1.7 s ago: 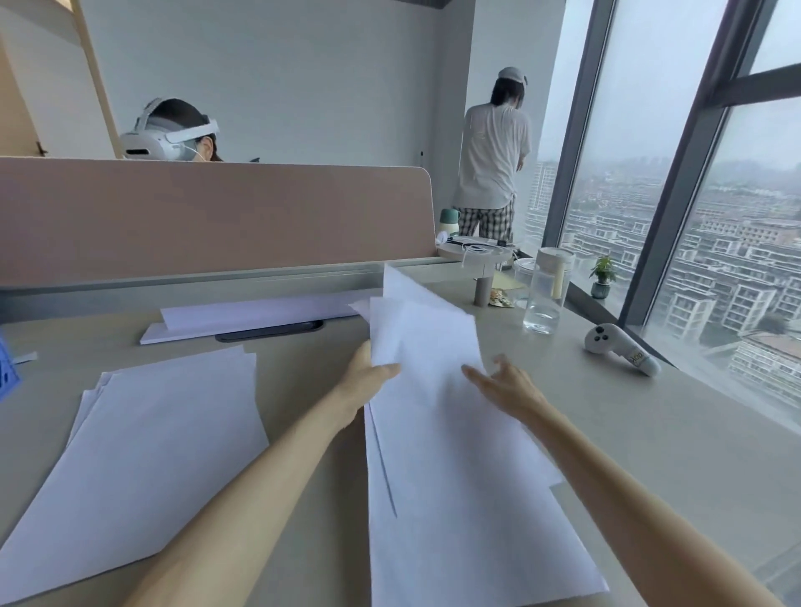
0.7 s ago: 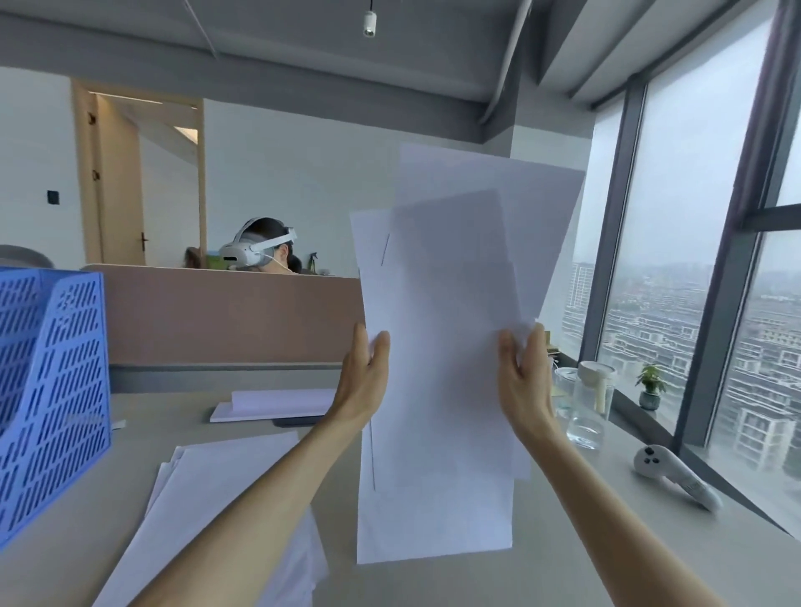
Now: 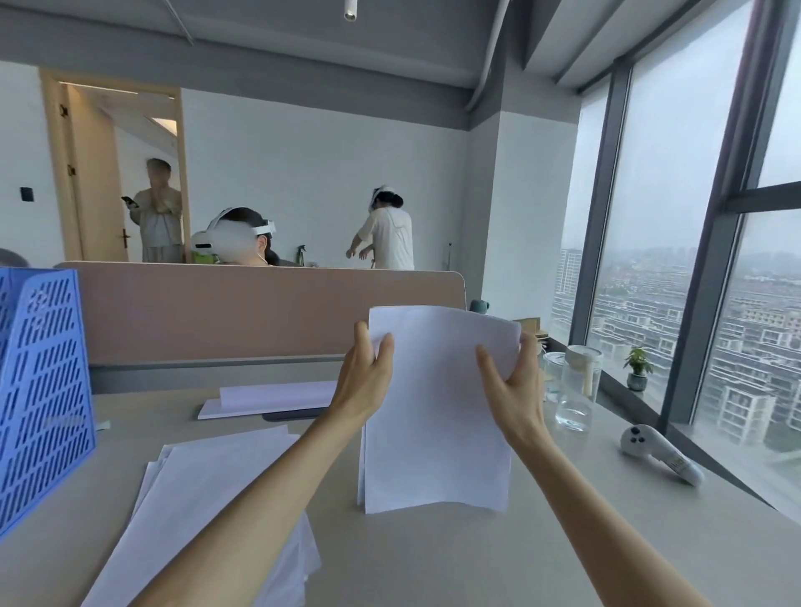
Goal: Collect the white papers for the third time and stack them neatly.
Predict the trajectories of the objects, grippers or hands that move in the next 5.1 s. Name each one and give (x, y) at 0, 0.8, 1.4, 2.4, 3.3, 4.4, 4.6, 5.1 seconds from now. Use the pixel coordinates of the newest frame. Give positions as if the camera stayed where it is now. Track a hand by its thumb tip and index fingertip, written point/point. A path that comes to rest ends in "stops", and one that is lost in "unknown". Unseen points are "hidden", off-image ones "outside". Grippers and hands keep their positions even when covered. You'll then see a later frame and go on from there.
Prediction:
stack of white papers: (438, 411) (308, 437) (201, 527) (175, 389) (156, 418) hidden hidden hidden
left hand: (388, 334)/(374, 346) (246, 438)/(244, 429) (124, 513)/(120, 496) (103, 388)/(92, 399) (81, 466)/(65, 487) unknown
right hand: (482, 346)/(498, 337) (367, 416)/(372, 390) (263, 470)/(283, 449) (244, 371)/(256, 338) (236, 434)/(236, 421) unknown

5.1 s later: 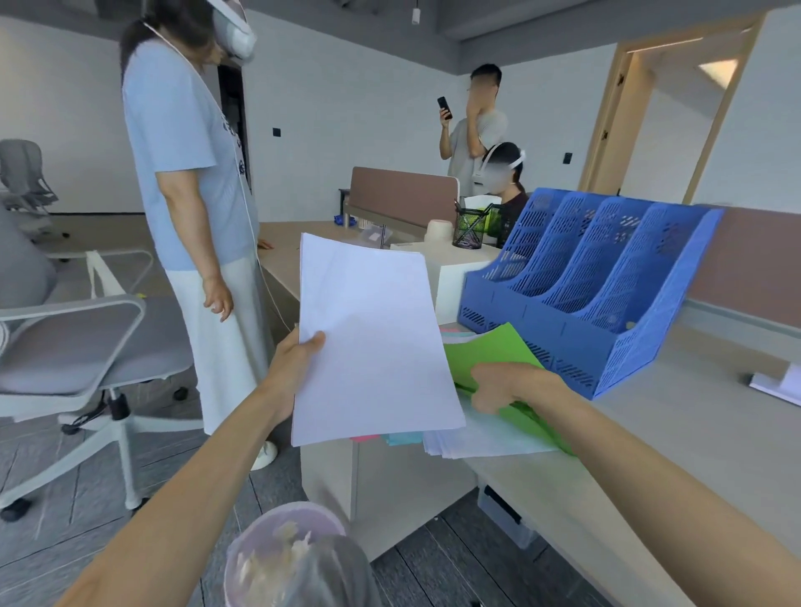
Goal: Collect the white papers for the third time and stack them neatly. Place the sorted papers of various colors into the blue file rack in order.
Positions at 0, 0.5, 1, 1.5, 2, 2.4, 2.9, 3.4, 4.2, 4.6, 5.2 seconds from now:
stack of white papers: (373, 342) (412, 358) (484, 399) (458, 414) (449, 404) stops
stack of green papers: (513, 375) (551, 366) (553, 364) (529, 380) (513, 402) (524, 405) (522, 355) (515, 266) (515, 270) (527, 179) (525, 169)
left hand: (323, 334)/(330, 325) (368, 339)/(379, 333) (451, 370)/(452, 370) (419, 370)/(407, 352) (429, 357)/(433, 364) (471, 365)/(457, 358) (464, 318)/(468, 293) (474, 227)/(445, 231) (475, 291)/(475, 291) (486, 204)/(483, 208) (498, 183)/(497, 188)
right hand: (492, 405)/(488, 395) (538, 335)/(537, 327) (546, 331)/(542, 322) (488, 388)/(489, 388) (486, 362)/(507, 390) (532, 387)/(542, 382) (538, 321)/(549, 329) (540, 279)/(550, 277) (523, 326)/(518, 324) (535, 237)/(541, 236) (517, 193)/(534, 174)

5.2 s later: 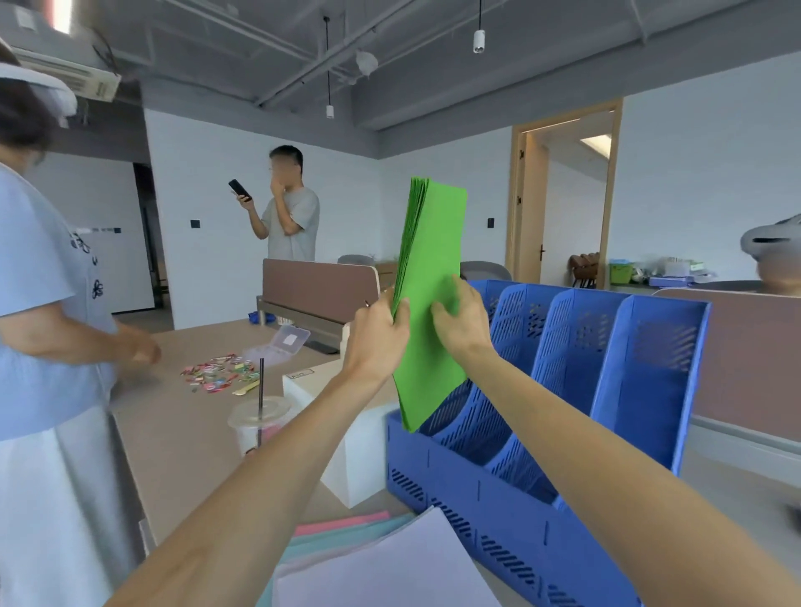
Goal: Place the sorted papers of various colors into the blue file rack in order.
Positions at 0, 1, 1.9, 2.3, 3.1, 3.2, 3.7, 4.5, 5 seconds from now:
stack of white papers: (388, 569) (388, 569) (388, 569) outside (405, 559) (395, 514) (374, 411) (381, 447) (392, 412)
stack of green papers: (428, 300) (465, 350) (479, 412) stops
left hand: (404, 297)/(407, 301) (449, 376)/(454, 379) (352, 477)/(380, 452) outside (296, 594)/(300, 527) (264, 542)/(265, 473) (236, 462)/(232, 409) (277, 535)/(288, 526) (321, 467)/(334, 481)
right hand: (436, 303)/(455, 273) (458, 336)/(467, 313) (481, 441)/(470, 434) outside (441, 562)/(450, 555) (443, 525)/(437, 509) (406, 472)/(411, 402) (438, 539)/(423, 520) (477, 503)/(469, 517)

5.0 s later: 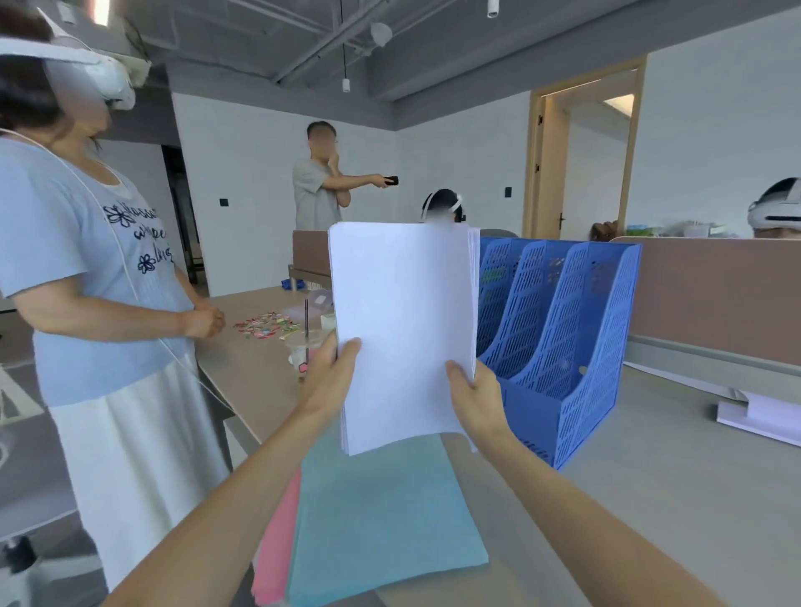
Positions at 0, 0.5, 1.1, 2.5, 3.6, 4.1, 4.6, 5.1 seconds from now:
stack of white papers: (404, 334) (447, 256) (484, 253) (485, 304) (490, 294) stops
stack of light blue papers: (382, 513) (382, 513) (382, 513) (382, 513) (384, 479) (387, 454) (394, 355) (442, 332)
left hand: (358, 340)/(366, 346) (423, 251)/(424, 273) (465, 251)/(457, 275) (481, 315)/(478, 293) (328, 486)/(312, 478) (333, 458)/(352, 432) (322, 374)/(316, 351) (384, 346)/(389, 349)
right hand: (453, 364)/(450, 379) (485, 283)/(487, 293) (481, 241)/(490, 228) (507, 290)/(503, 264) (417, 482)/(421, 475) (418, 473)/(426, 456) (439, 364)/(447, 354) (500, 349)/(488, 344)

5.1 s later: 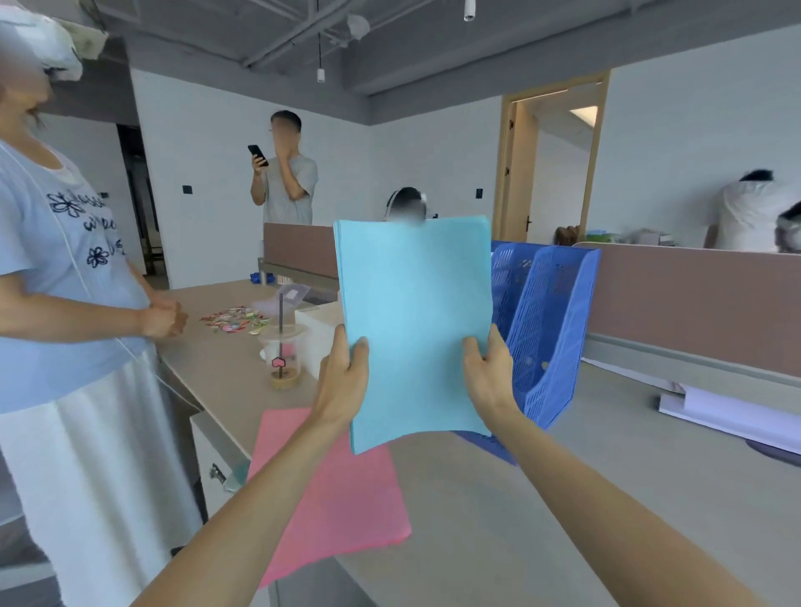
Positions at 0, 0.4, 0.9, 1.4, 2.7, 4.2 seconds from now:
stack of light blue papers: (417, 328) (472, 251) (504, 280) (514, 281) (505, 333) (505, 333)
stack of pink papers: (338, 488) (338, 488) (338, 488) (338, 488) (338, 488) (411, 378)
left hand: (362, 340)/(367, 344) (430, 256)/(426, 263) (481, 266)/(475, 268) (490, 316)/(484, 315) (334, 432)/(336, 413) (375, 413)/(374, 410)
right hand: (473, 344)/(461, 339) (502, 273)/(506, 264) (503, 251)/(501, 252) (532, 259)/(541, 237) (417, 403)/(426, 370) (465, 431)/(465, 427)

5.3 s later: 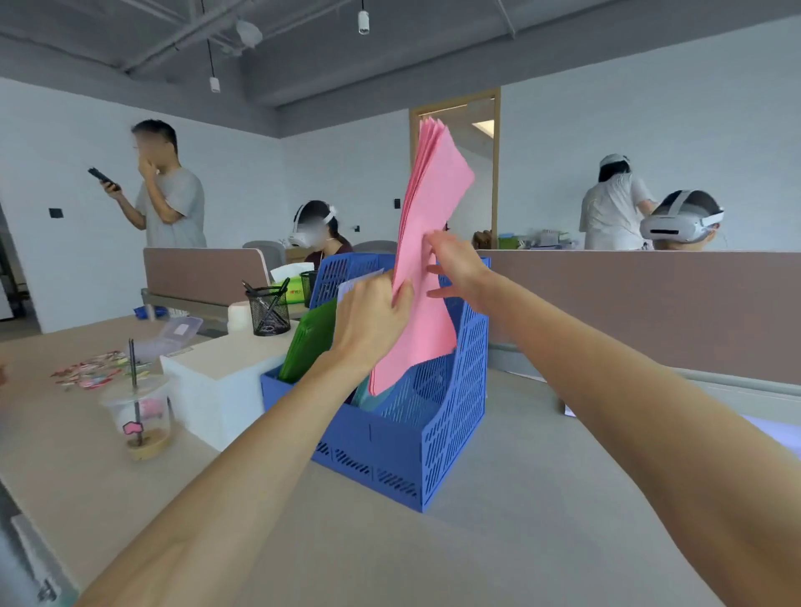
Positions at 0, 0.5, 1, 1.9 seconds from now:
stack of pink papers: (425, 257) (445, 280) (446, 337) (440, 345)
left hand: (403, 279)/(391, 307) (436, 304)/(423, 328) (445, 327)/(444, 321) (426, 393)/(411, 355)
right hand: (427, 237)/(417, 241) (468, 220)/(462, 226) (478, 249)/(463, 255) (470, 355)/(456, 338)

